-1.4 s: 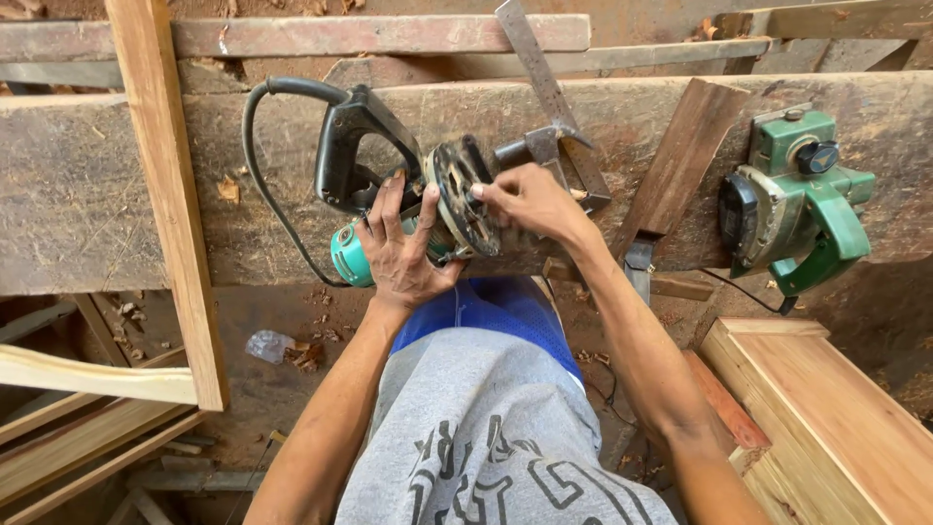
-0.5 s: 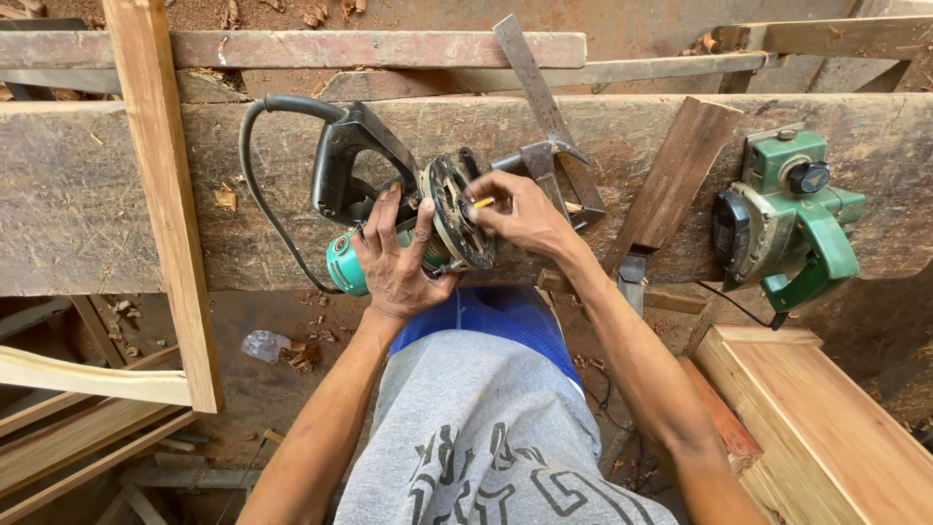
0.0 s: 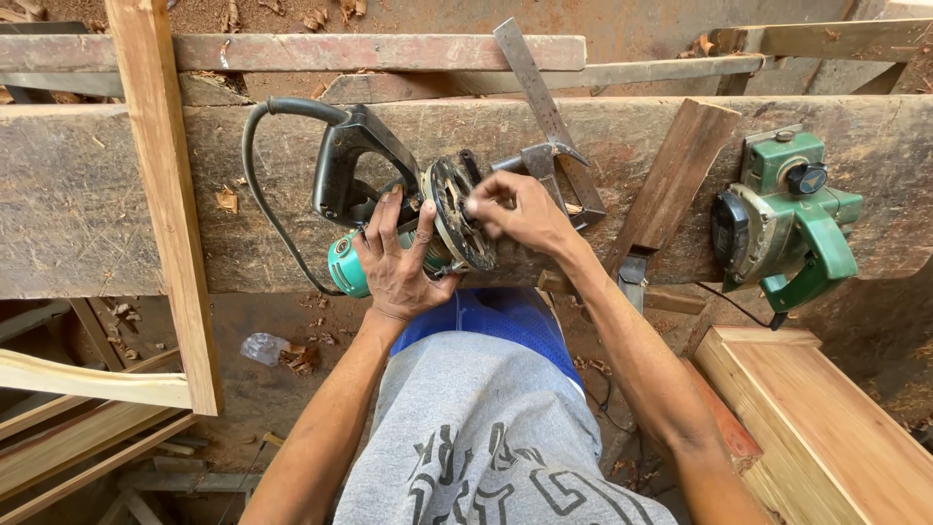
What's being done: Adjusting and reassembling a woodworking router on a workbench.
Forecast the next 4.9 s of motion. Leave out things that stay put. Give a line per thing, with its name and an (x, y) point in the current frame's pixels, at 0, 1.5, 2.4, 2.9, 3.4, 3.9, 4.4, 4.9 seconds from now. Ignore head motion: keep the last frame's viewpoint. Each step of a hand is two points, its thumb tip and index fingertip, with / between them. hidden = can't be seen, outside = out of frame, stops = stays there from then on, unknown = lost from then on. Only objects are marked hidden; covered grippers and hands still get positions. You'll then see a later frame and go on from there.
teal and grey router: (405, 219) (405, 221) (372, 219) stops
black open-end wrench: (469, 163) (469, 163) (469, 163) (469, 163) (469, 163) (469, 163) (469, 163) (496, 183)
dark metal collet nut: (469, 209) (482, 211) (467, 403) outside outside outside (331, 492) (326, 524)
small yellow router bit: hidden (494, 208) (488, 408) hidden hidden hidden hidden hidden
left hand: (466, 262)/(430, 202) (469, 261)/(431, 202) (477, 430)/(467, 379) outside outside outside (347, 474)/(341, 475) (339, 504)/(310, 506)
right hand: (469, 209)/(470, 201) (497, 205)/(485, 201) (496, 413)/(484, 389) outside outside (516, 253)/(533, 231) (543, 210)/(560, 194) (481, 226)/(497, 199)

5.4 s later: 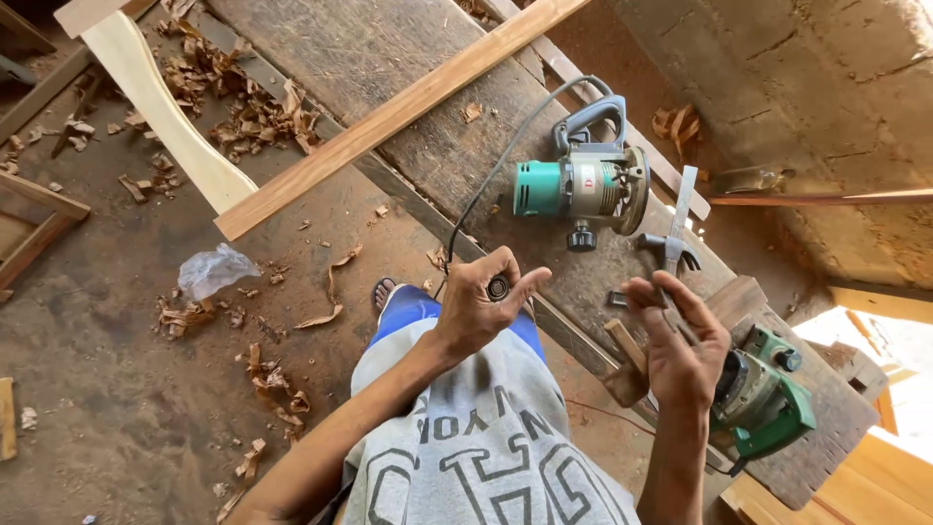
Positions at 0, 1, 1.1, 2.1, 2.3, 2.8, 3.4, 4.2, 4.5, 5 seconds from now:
black open-end wrench: (675, 315) (616, 346) (648, 379) (607, 255) stops
dark metal collet nut: (497, 287) (486, 291) (489, 296) (508, 267) (538, 303) (515, 421) hidden hidden (397, 334) (414, 201)
small yellow router bit: hidden hidden hidden (522, 277) (543, 311) hidden hidden hidden hidden (540, 251)
left hand: (545, 281)/(516, 290) (523, 268)/(498, 288) (521, 267)/(495, 288) (498, 237)/(514, 259) (534, 277)/(550, 251) (544, 437)/(520, 419) (477, 318)/(481, 256) (480, 392)/(470, 381) (429, 314)/(421, 318) (432, 196)/(420, 198)
right hand: (662, 310)/(666, 274) (547, 321)/(557, 310) (576, 338)/(588, 318) (642, 255)/(635, 259) (529, 335)/(533, 295) (594, 426)/(586, 395) (508, 380)/(498, 345) (558, 383)/(552, 362) (565, 273)/(579, 264) (542, 263)/(542, 264)

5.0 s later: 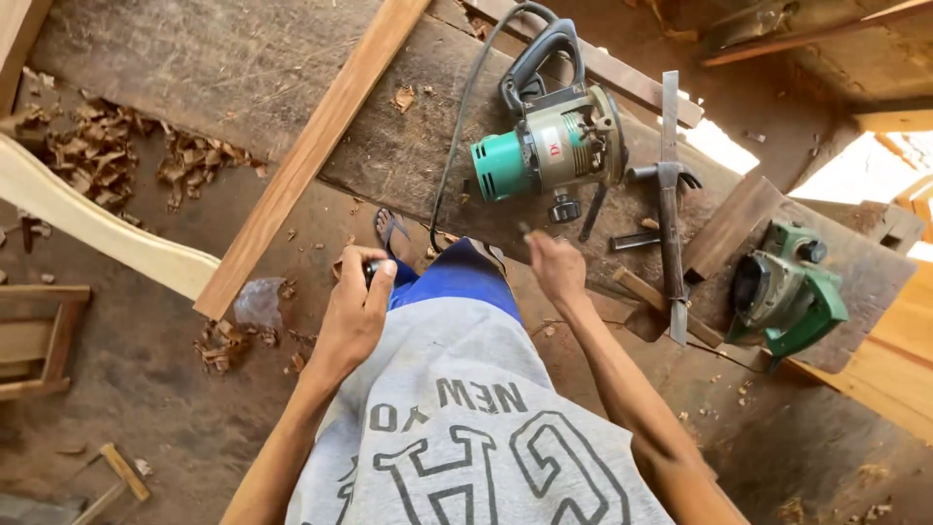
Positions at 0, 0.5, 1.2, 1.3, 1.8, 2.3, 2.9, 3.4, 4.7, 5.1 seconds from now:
dark metal collet nut: (370, 270) (331, 250) (343, 245) (339, 246) (375, 262) (389, 269) hidden hidden (670, 192) (617, 129)
small yellow router bit: (525, 229) (502, 219) (466, 205) (452, 219) (397, 293) hidden hidden hidden (671, 181) (628, 128)
left hand: (386, 262)/(376, 257) (327, 246)/(342, 240) (320, 241)/(353, 243) (313, 238)/(350, 238) (362, 267)/(391, 254) (383, 278)/(401, 255) (434, 319)/(448, 300) (443, 331)/(459, 307) (665, 194)/(653, 187) (604, 149)/(599, 86)
right hand: (530, 242)/(530, 241) (503, 220)/(519, 220) (456, 196)/(463, 191) (447, 219)/(450, 210) (390, 308)/(398, 280) (399, 298)/(406, 278) (557, 314)/(435, 289) (558, 333)/(448, 337) (678, 209)/(690, 179) (626, 140)/(623, 119)

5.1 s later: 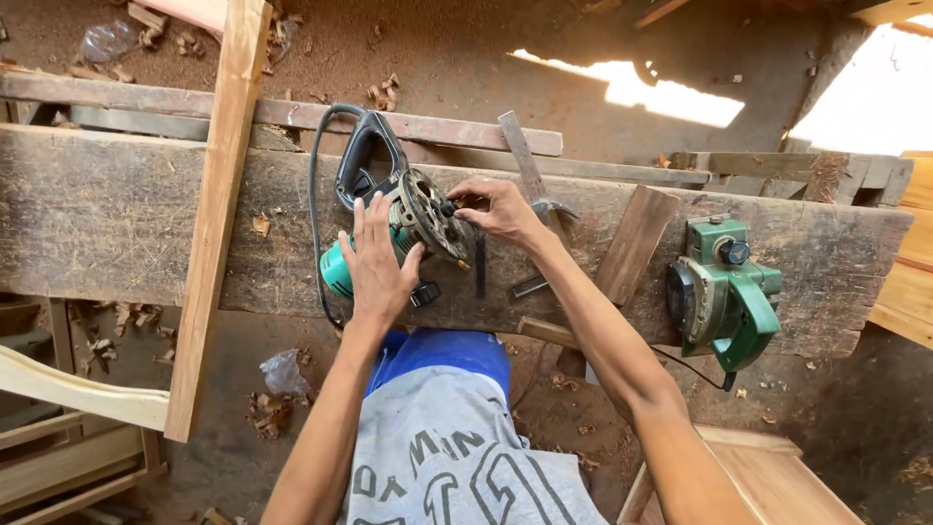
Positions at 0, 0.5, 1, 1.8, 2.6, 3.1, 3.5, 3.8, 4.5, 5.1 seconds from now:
left hand: (418, 246)/(380, 198) (417, 242)/(389, 193) (418, 242)/(390, 193) (416, 238)/(393, 190) (408, 237)/(397, 191) (410, 244)/(409, 202) (419, 237)/(416, 199) stops
right hand: (460, 216)/(451, 197) (443, 215)/(439, 200) (444, 211)/(443, 201) (443, 198)/(445, 199) (439, 216)/(440, 200) (444, 217)/(448, 201) (448, 202)/(453, 207) (446, 196)/(455, 208) (448, 208)/(443, 193) (454, 200)/(452, 197)

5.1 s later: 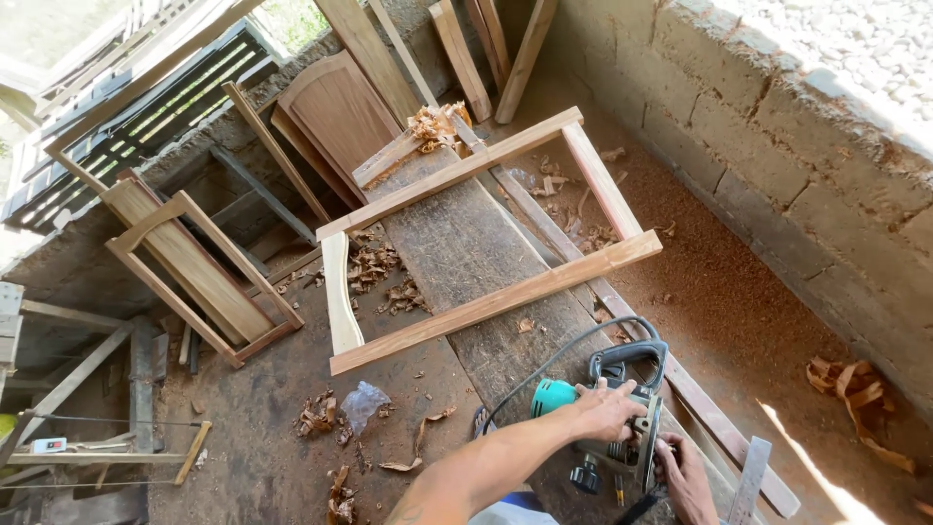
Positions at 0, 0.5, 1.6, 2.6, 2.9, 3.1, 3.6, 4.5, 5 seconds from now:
black open-end wrench: (641, 506) (641, 506) (641, 506) (641, 506) (654, 491) (652, 487) (649, 479) (690, 461) (676, 450)
right hand: (660, 444)/(657, 440) (660, 445)/(656, 434) (668, 437)/(673, 433) (662, 441)/(668, 426) (633, 491)/(660, 508) (633, 498)/(654, 504) (637, 476)/(655, 483) (683, 478)/(697, 462) (673, 465)/(678, 450)

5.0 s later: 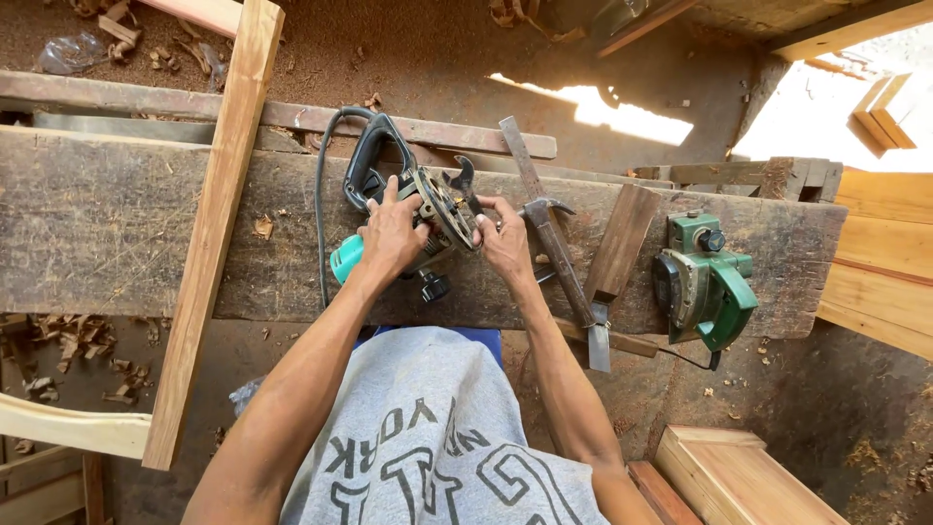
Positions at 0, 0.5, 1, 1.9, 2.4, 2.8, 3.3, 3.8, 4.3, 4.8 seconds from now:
black open-end wrench: (472, 201) (486, 194) (477, 205) (471, 231) (426, 151) (432, 66) (484, 240) (441, 190) (425, 157) (480, 243)
right hand: (480, 217)/(473, 200) (492, 210)/(487, 198) (482, 221)/(477, 206) (482, 251)/(475, 234) (409, 121)/(415, 122) (437, 40)/(439, 47) (498, 279)/(499, 266) (444, 210)/(445, 193) (424, 169)/(430, 153) (494, 269)/(494, 262)

